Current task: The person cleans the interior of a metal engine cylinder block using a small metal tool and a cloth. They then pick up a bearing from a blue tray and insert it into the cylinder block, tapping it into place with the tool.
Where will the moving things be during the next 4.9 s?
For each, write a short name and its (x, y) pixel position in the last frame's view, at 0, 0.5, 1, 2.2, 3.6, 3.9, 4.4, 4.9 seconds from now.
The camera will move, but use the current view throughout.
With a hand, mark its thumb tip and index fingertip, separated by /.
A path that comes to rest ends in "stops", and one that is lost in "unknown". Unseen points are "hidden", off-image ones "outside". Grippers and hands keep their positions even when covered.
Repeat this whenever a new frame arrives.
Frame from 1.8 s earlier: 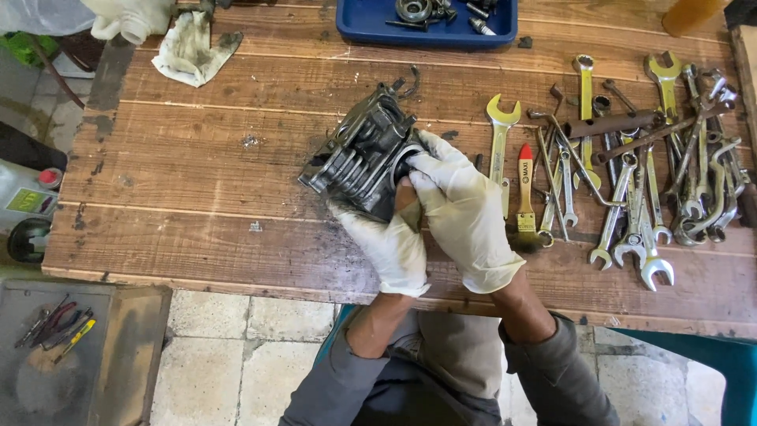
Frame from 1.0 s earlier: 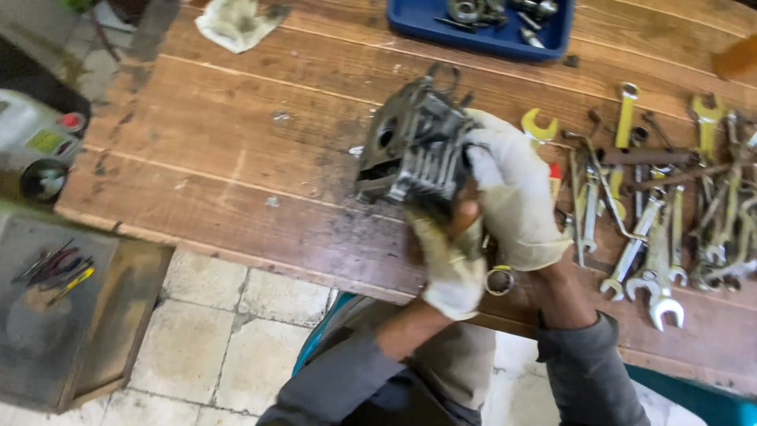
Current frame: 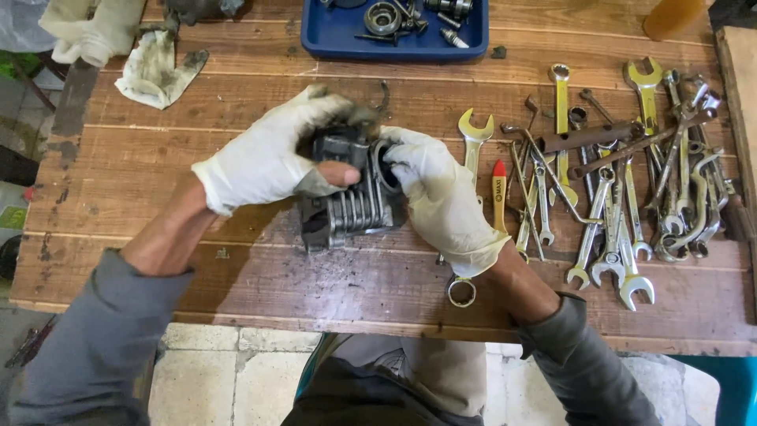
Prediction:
grey finned engine cylinder head: (349, 183) (348, 181) (358, 194) (354, 192) (324, 196) (320, 197) (320, 198) (325, 192)
left hand: (358, 178)/(371, 120) (392, 132)/(399, 122) (393, 189)/(382, 171) (380, 185)/(367, 169) (341, 163)/(336, 144) (340, 167)/(332, 144) (333, 161)/(326, 154) (346, 166)/(331, 158)
right hand: (400, 167)/(386, 157) (397, 161)/(393, 152) (394, 158)/(399, 155) (403, 168)/(405, 138) (572, 209)/(567, 187) (523, 171)/(521, 147) (473, 34)/(469, 31) (440, 25)/(455, 32)

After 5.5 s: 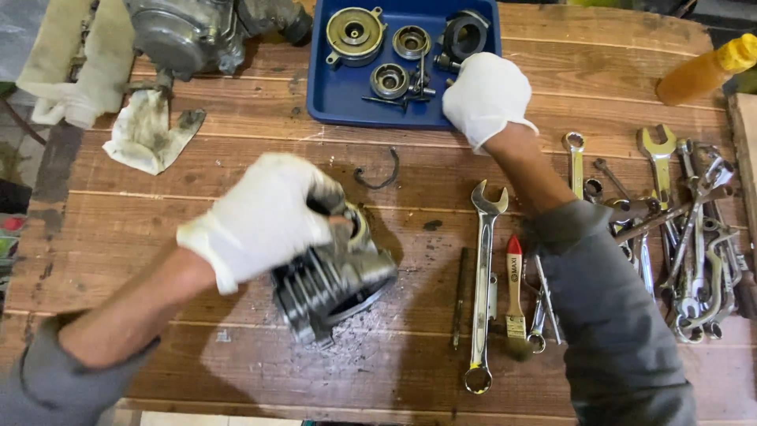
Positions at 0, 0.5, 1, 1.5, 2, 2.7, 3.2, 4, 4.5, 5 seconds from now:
grey finned engine cylinder head: (331, 270) (326, 252) (323, 250) (323, 246) (325, 248) (321, 248) (327, 250) (327, 256) (327, 252) (331, 259)
short steel pin: hidden (471, 191) (471, 225) (458, 245) (386, 255) hidden hidden hidden hidden hidden
left hand: (347, 232)/(349, 235) (337, 206)/(329, 211) (333, 199)/(333, 206) (333, 196)/(329, 208) (314, 201)/(297, 204) (324, 208)/(335, 205) (328, 208)/(338, 202) (328, 212)/(343, 208) (329, 214)/(336, 217) (337, 214)/(336, 217)
right hand: (459, 93)/(461, 92) (484, 190)/(468, 175) (495, 229)/(470, 203) (472, 243)/(451, 216) (400, 269)/(396, 245) (370, 263)/(374, 249) (400, 261)/(400, 258) (396, 260)/(383, 253) (392, 263)/(373, 261) (379, 281)/(383, 266)

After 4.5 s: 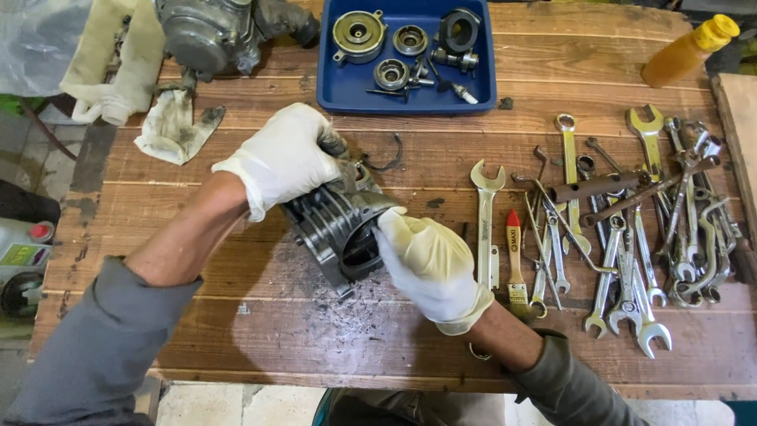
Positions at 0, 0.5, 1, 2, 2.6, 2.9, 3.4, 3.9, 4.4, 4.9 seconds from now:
grey finned engine cylinder head: (337, 219) (341, 227) (340, 223) (346, 226) (337, 218) (338, 220) (338, 222) (343, 236) (339, 268) (350, 303)
left hand: (338, 184)/(345, 187) (345, 185)/(344, 189) (340, 179)/(337, 185) (338, 189)/(344, 187) (342, 179)/(350, 178) (344, 181)/(350, 179) (347, 180)/(352, 181) (355, 204)/(358, 199) (361, 252)/(345, 248) (373, 296)/(372, 281)
right hand: (396, 228)/(378, 223) (385, 244)/(388, 230) (389, 232)/(395, 230) (387, 230)/(393, 229) (376, 218)/(379, 226) (380, 214)/(390, 225) (376, 222)/(387, 189) (379, 239)/(385, 214) (365, 286)/(380, 266) (384, 324)/(402, 310)

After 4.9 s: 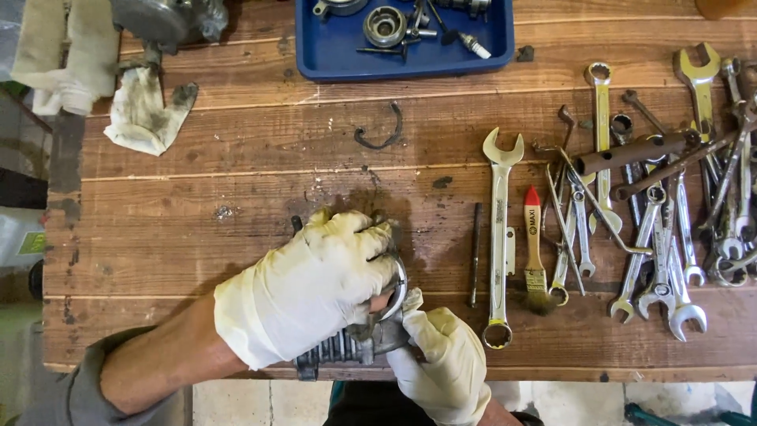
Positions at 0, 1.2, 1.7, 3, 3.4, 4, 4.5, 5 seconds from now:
left hand: (377, 295)/(376, 278) (355, 294)/(346, 281) (375, 283)/(354, 286) (350, 291)/(350, 281) (347, 292)/(353, 278) (344, 287)/(345, 269) (346, 283)/(343, 270) (339, 285)/(327, 297)
right hand: (391, 325)/(409, 313) (381, 336)/(400, 322) (389, 320)/(410, 300) (382, 328)/(405, 301) (383, 328)/(395, 305) (388, 323)/(398, 303) (405, 321)/(401, 342) (376, 264)/(356, 258)

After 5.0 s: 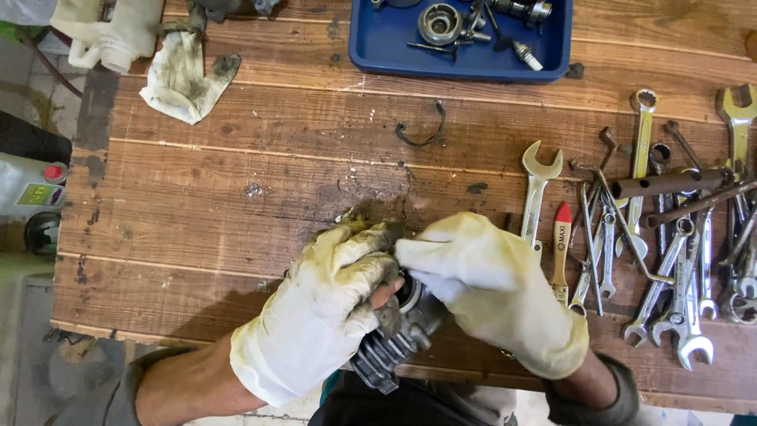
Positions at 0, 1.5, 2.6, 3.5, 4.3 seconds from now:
left hand: (383, 280)/(371, 291) (390, 289)/(383, 280) (396, 282)/(399, 278) (395, 283)/(398, 263) (390, 290)/(396, 285)
right hand: (418, 264)/(397, 255) (407, 267)/(399, 258) (415, 321)/(428, 303) (417, 318)/(425, 312) (419, 323)/(423, 310)

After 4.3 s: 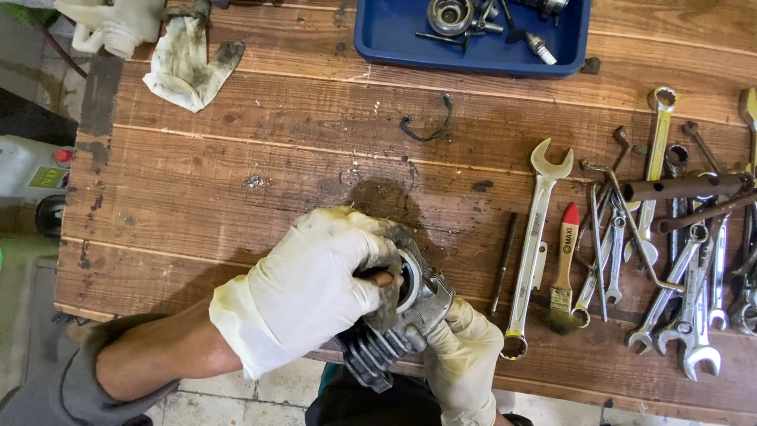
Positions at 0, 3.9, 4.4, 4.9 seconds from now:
left hand: (389, 285)/(395, 280) (391, 265)/(388, 259) (390, 264)/(400, 247) (383, 266)/(389, 256)

